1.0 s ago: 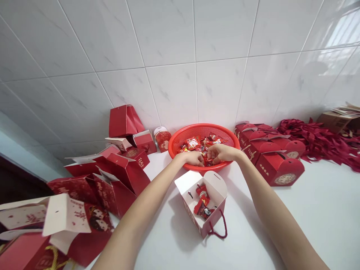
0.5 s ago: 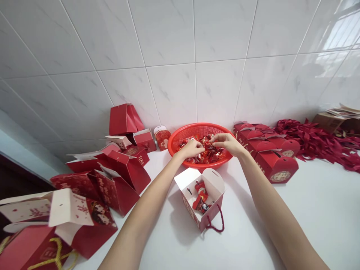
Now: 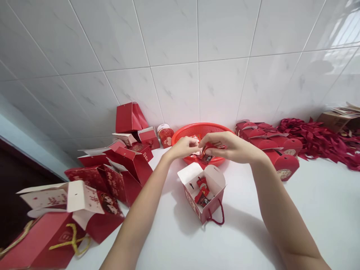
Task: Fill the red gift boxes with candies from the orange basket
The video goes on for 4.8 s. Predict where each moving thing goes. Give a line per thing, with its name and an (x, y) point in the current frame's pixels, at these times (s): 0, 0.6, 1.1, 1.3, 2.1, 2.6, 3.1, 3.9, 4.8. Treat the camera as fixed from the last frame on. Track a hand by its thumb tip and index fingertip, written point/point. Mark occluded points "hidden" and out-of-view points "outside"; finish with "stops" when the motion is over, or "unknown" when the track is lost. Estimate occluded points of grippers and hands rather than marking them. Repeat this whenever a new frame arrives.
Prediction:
red gift box with red cord handles: (204, 196) (212, 202) (208, 199) (204, 191) (196, 193) (196, 192) (196, 192) (191, 189) (194, 186)
left hand: (200, 150)/(194, 153) (193, 194)/(195, 186) (189, 186)/(195, 183) (184, 183)/(189, 178) (193, 191)/(188, 181) (190, 190)/(188, 173) (194, 194)/(189, 180) (192, 189)/(180, 177) (187, 177)/(188, 163)
right hand: (205, 152)/(200, 150) (222, 183)/(214, 179) (221, 192)/(219, 187) (223, 199)/(215, 178) (205, 180)/(198, 168) (208, 193)/(205, 185) (213, 191)/(212, 192) (209, 190)/(208, 181) (201, 160)/(200, 154)

